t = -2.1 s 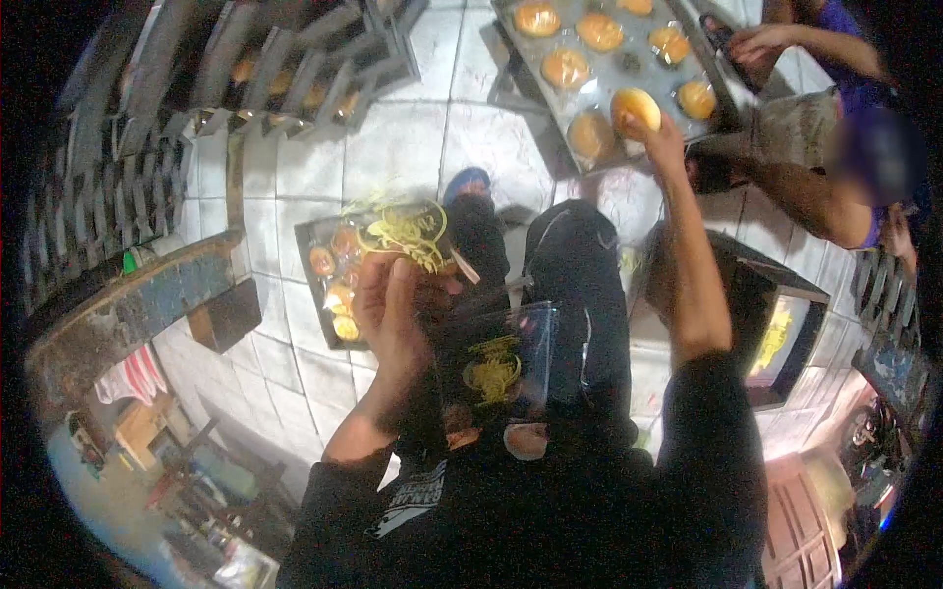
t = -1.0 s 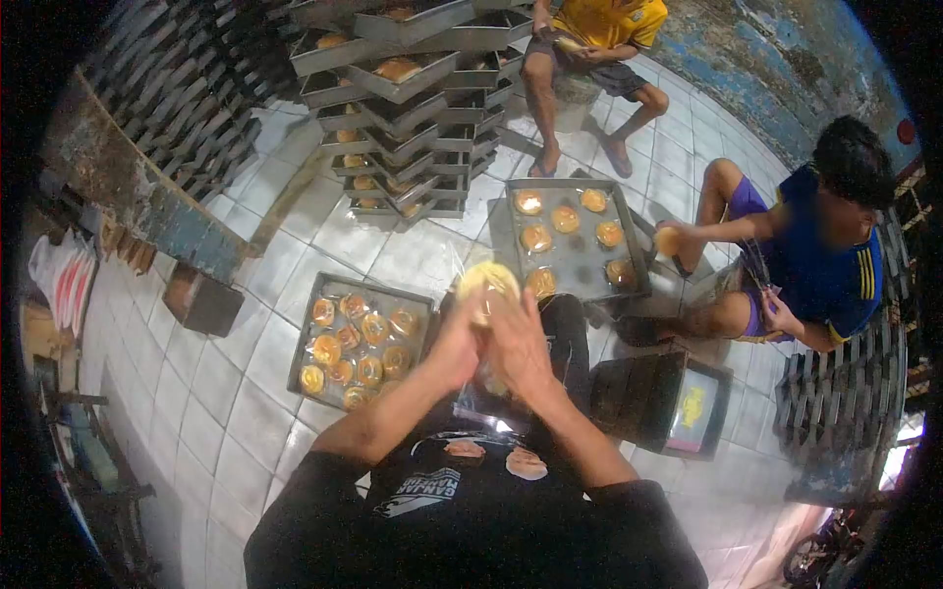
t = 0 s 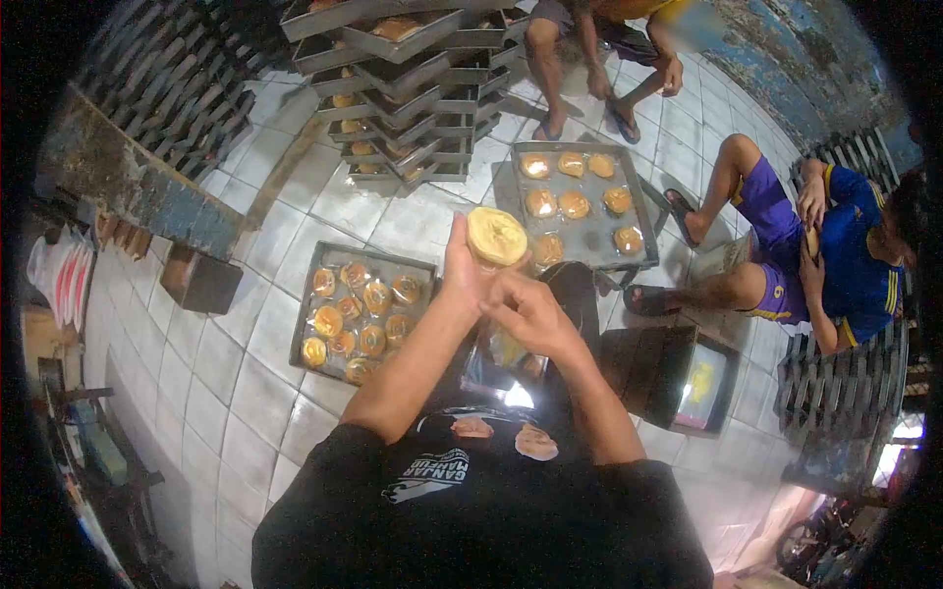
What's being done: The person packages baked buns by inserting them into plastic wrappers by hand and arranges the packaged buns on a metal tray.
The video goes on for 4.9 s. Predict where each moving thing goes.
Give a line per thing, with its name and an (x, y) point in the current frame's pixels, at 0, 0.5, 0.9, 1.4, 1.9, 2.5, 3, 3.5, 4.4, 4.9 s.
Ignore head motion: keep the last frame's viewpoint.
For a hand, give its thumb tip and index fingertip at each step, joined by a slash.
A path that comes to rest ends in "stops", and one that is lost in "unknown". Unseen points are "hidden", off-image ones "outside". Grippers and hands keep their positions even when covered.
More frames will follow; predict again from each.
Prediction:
round golden bun: (497, 236) (505, 279) (511, 290) (500, 275) (622, 130) hidden hidden hidden hidden hidden
round golden bun with split top: hidden hidden hidden (627, 228) (627, 228) (627, 228) (627, 228) (624, 220) (612, 225) (521, 261)
clear wrapper with yellow logo: (497, 244) (505, 279) (510, 286) (500, 275) (622, 130) hidden hidden hidden hidden hidden
clear wrapper with yellow logo: hidden hidden hidden hidden (517, 335) (495, 265) (505, 239) (485, 237) (485, 224) (505, 250)
left hand: (456, 216)/(500, 215) (459, 233)/(479, 227) (490, 231)/(495, 244) (463, 265)/(468, 272) (504, 319)/(511, 294) (482, 280)/(487, 289) (502, 234)/(499, 241) (485, 236)/(480, 244) (479, 225)/(486, 229) (492, 231)/(522, 240)
right hand: (482, 309)/(502, 309) (534, 274)/(540, 264) (542, 244)/(549, 256) (532, 295)/(522, 303) (579, 281)/(589, 262) (615, 295)/(617, 296) (634, 236)/(630, 239) (624, 218)/(621, 224) (619, 235)/(624, 222) (529, 295)/(533, 270)

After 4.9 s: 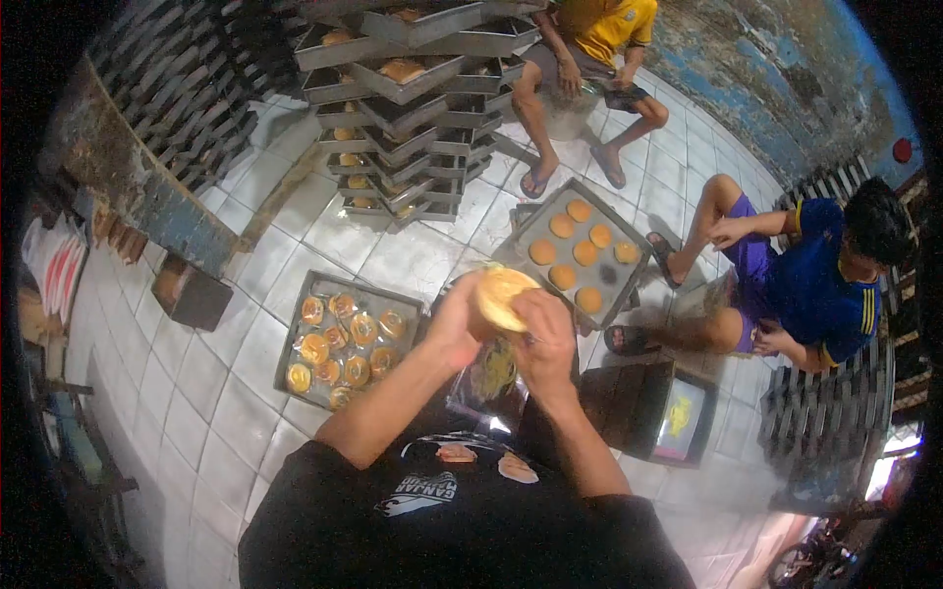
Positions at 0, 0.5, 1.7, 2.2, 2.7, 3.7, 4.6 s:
round golden bun with split top: (505, 297) (485, 266) (492, 303) (490, 307) (482, 311) (270, 366) (281, 375)
clear wrapper with yellow logo: (491, 287) (490, 273) (493, 297) (489, 300) (482, 311) (271, 366) (281, 375)
left hand: (480, 268)/(507, 278) (464, 265)/(485, 257) (478, 265)/(486, 269) (458, 256)/(468, 270) (446, 311)/(451, 312) (276, 372)/(280, 368) (363, 399)/(359, 386)
right hand: (512, 328)/(516, 305) (487, 313)/(486, 271) (514, 273)/(513, 278) (530, 263)/(524, 285) (507, 330)/(499, 342) (539, 327)/(545, 314) (520, 325)/(529, 314)

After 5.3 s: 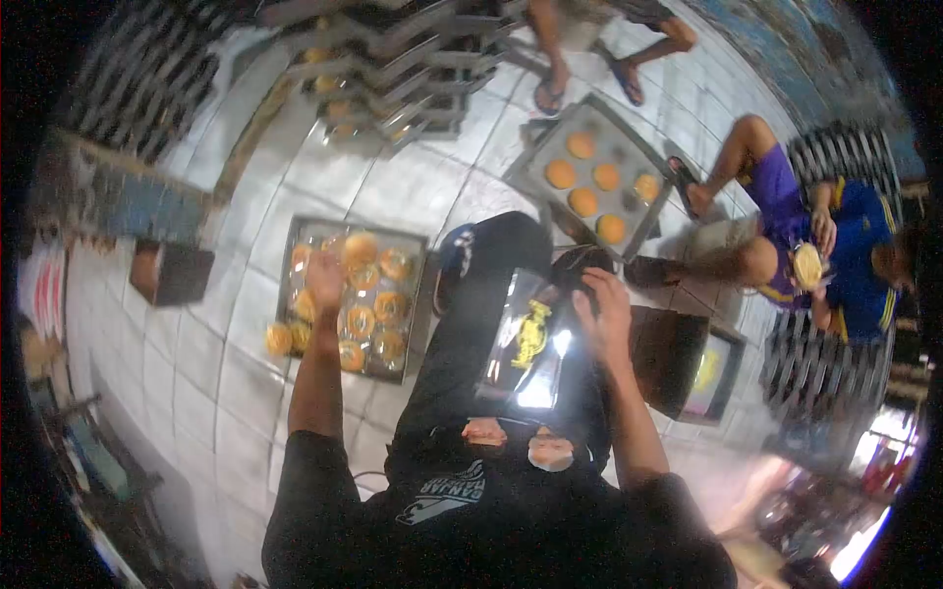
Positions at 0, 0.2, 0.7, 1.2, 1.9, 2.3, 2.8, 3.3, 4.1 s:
bun in clear wrapper: (359, 250) (446, 156) hidden hidden hidden hidden hidden hidden hidden
clear wrapper with yellow logo: hidden hidden hidden hidden (550, 362) (548, 333) (620, 315) (504, 219) (481, 236)
stack of clear printed wrappers: (530, 337) (530, 337) (530, 337) (532, 378) (537, 364) (533, 335) (520, 344) (524, 336) (524, 336)
left hand: (336, 253)/(336, 248) (411, 164)/(411, 162) (512, 282)/(503, 272) (536, 365)/(540, 329) (527, 371)/(533, 368) (534, 353)/(531, 357) (504, 368)/(497, 356) (514, 211)/(521, 218) (508, 242)/(470, 224)
right hand: (580, 295)/(588, 279) (586, 298)/(594, 283) (597, 307)/(604, 291) (585, 355)/(585, 337) (606, 380)/(607, 355) (601, 373)/(599, 356) (639, 350)/(635, 341) (600, 210)/(604, 212) (563, 172)/(578, 169)

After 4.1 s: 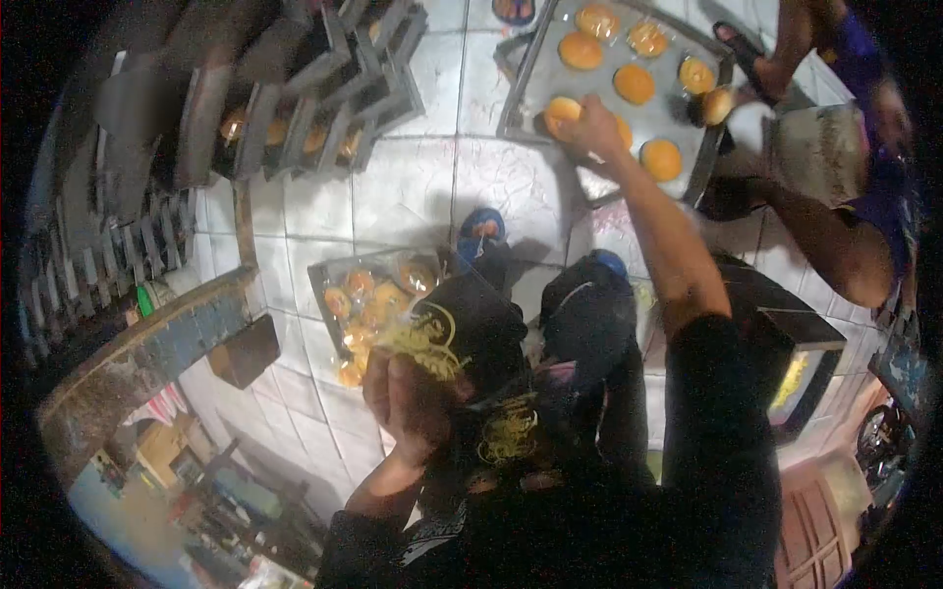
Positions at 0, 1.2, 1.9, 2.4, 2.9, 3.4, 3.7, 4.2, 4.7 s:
round golden bun: (563, 115) (402, 337) (391, 257) (509, 286) (495, 237) (595, 156) (551, 112) stops
clear wrapper with yellow logo: (424, 339) (425, 232) (416, 217) (517, 245) (502, 219) (597, 152) (551, 112) stops
clear wrapper with yellow logo: hidden hidden hidden hidden hidden hidden (491, 479) (507, 506) (434, 347)
left hand: (441, 367)/(398, 341) (360, 499)/(368, 453) (297, 439)/(327, 414) (381, 446)/(409, 429) (365, 457)/(386, 448) (418, 448)/(387, 395) (482, 468)/(473, 455) (496, 521)/(494, 492) (421, 404)/(431, 389)
right hand: (556, 123)/(581, 104) (429, 526)/(384, 535) outside (461, 502)/(468, 467) (487, 473)/(493, 469) (530, 410)/(575, 342) (557, 403)/(580, 345) (548, 555)/(546, 552) (676, 247)/(680, 232)

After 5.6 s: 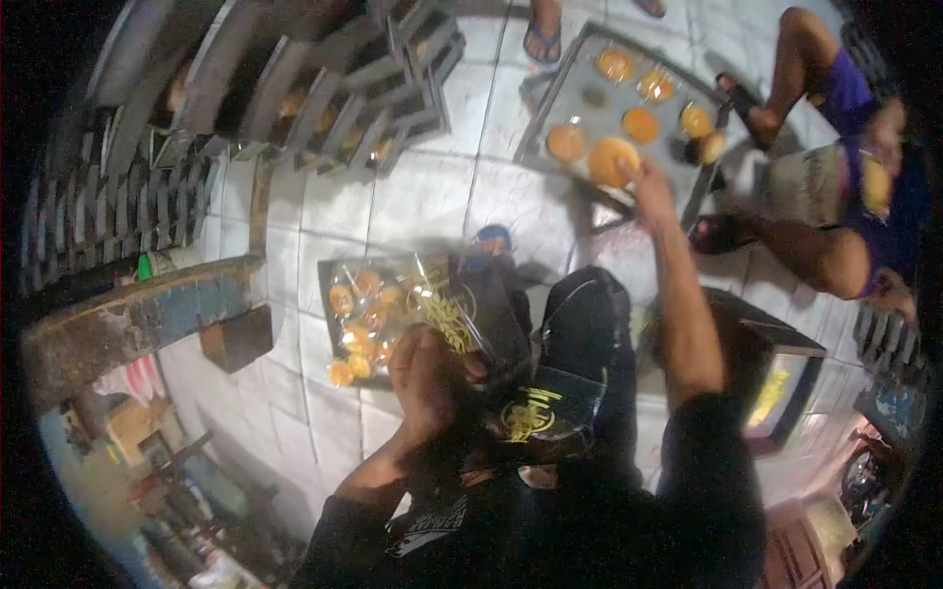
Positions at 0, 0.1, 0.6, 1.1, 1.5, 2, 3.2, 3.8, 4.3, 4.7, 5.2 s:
round golden bun: (613, 161) (620, 179) (527, 425) (439, 392) (466, 306) (462, 294) (493, 333) (605, 211) stops
clear wrapper with yellow logo: (441, 309) (441, 297) (494, 322) (447, 356) (467, 323) (458, 325) (494, 331) (605, 211) stops
clear wrapper with yellow logo: hidden hidden hidden hidden hidden hidden hidden hidden (529, 478) (507, 463) (590, 447)
stack of clear printed wrappers: (530, 414) (530, 414) (530, 414) (530, 414) (530, 414) (530, 414) (530, 414) (530, 414) (540, 439) (517, 424) (502, 430)
left hand: (428, 333)/(446, 330) (423, 337)/(444, 341) (451, 403)/(480, 382) (376, 436)/(401, 366) (377, 358)/(452, 331) (374, 344)/(433, 319) (422, 396)/(432, 396) (502, 434)/(483, 413) (499, 486)/(502, 480) (490, 467)/(488, 465) (478, 467)/(482, 467)
right hand: (618, 160)/(624, 161) (644, 189)/(632, 171) (544, 471)/(530, 492) (466, 474)/(433, 469) (460, 480)/(452, 474) (434, 500)/(449, 499) (515, 413)/(525, 425) (617, 337)/(635, 299) (564, 480)/(582, 437) (554, 483)/(557, 471) (636, 474)/(627, 462)

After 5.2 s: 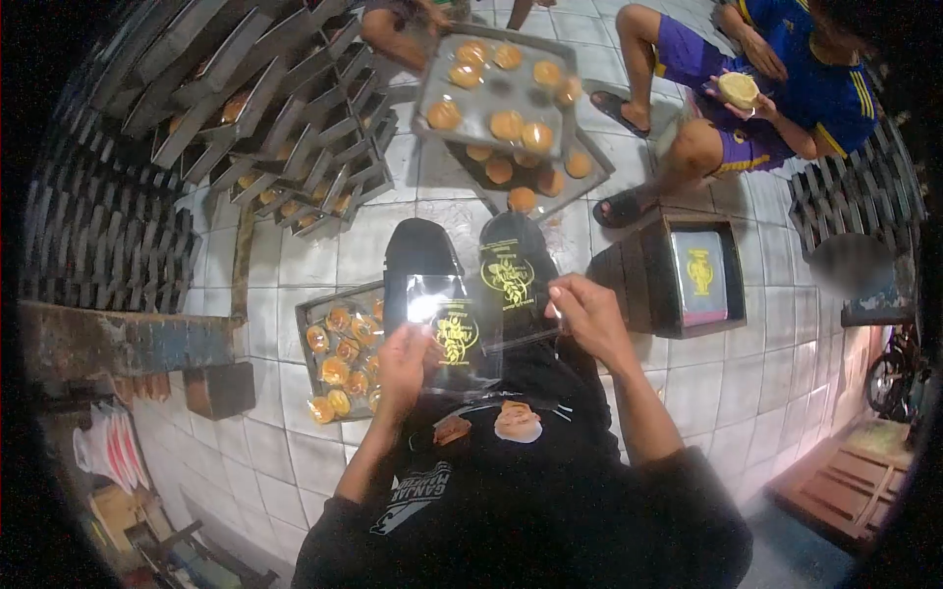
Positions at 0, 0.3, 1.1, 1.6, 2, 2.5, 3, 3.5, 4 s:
round golden bun: (522, 199) (522, 199) (522, 199) (505, 195) (463, 187) (385, 264) (378, 263) (368, 225) (369, 224)
clear wrapper with yellow logo: (508, 277) (509, 279) (380, 215) (375, 195) (372, 197) (372, 253) (367, 250) (372, 229) (373, 234)
left hand: (428, 328)/(433, 336) (437, 345)/(416, 332) (381, 213)/(390, 222) (377, 205)/(379, 205) (365, 209)/(379, 210) (351, 248)/(386, 236) (351, 264)/(377, 243) (356, 232)/(376, 212) (332, 227)/(372, 202)
right hand: (557, 290)/(550, 294) (554, 297)/(547, 299) (527, 195)/(533, 197) (499, 198)/(509, 190) (466, 204)/(470, 175) (406, 288)/(384, 267) (411, 300)/(374, 268) (399, 268)/(371, 238) (392, 411)/(413, 396)

